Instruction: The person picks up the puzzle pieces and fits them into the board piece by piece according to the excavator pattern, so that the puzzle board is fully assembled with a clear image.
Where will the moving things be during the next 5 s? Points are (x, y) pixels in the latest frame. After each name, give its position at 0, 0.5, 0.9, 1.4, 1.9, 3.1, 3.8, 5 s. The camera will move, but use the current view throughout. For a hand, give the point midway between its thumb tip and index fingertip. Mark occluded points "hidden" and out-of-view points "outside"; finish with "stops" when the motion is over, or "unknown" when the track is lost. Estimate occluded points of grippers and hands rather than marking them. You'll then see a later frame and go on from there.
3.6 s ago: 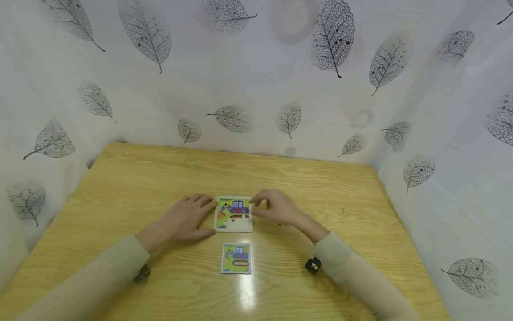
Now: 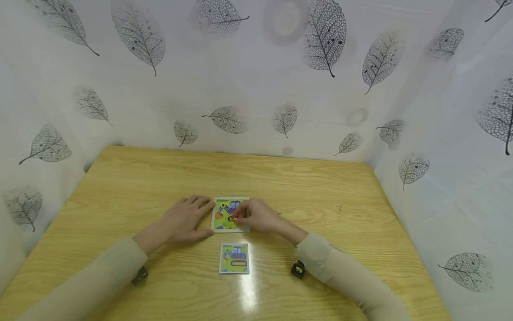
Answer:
green puzzle piece with red and orange track: (279, 218) (279, 218) (279, 218) (280, 219) (281, 220) (283, 219) (284, 215) (242, 221)
right hand: (233, 222) (229, 225) (230, 226) (259, 218) (277, 221) (281, 221) (282, 218) (244, 218)

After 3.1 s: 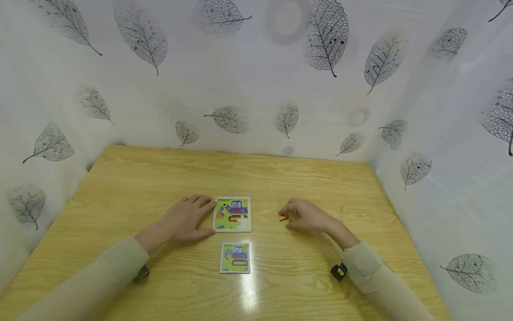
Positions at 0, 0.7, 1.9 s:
green puzzle piece with red and orange track: (285, 219) (285, 215) (243, 221)
right hand: (282, 221) (284, 218) (245, 218)

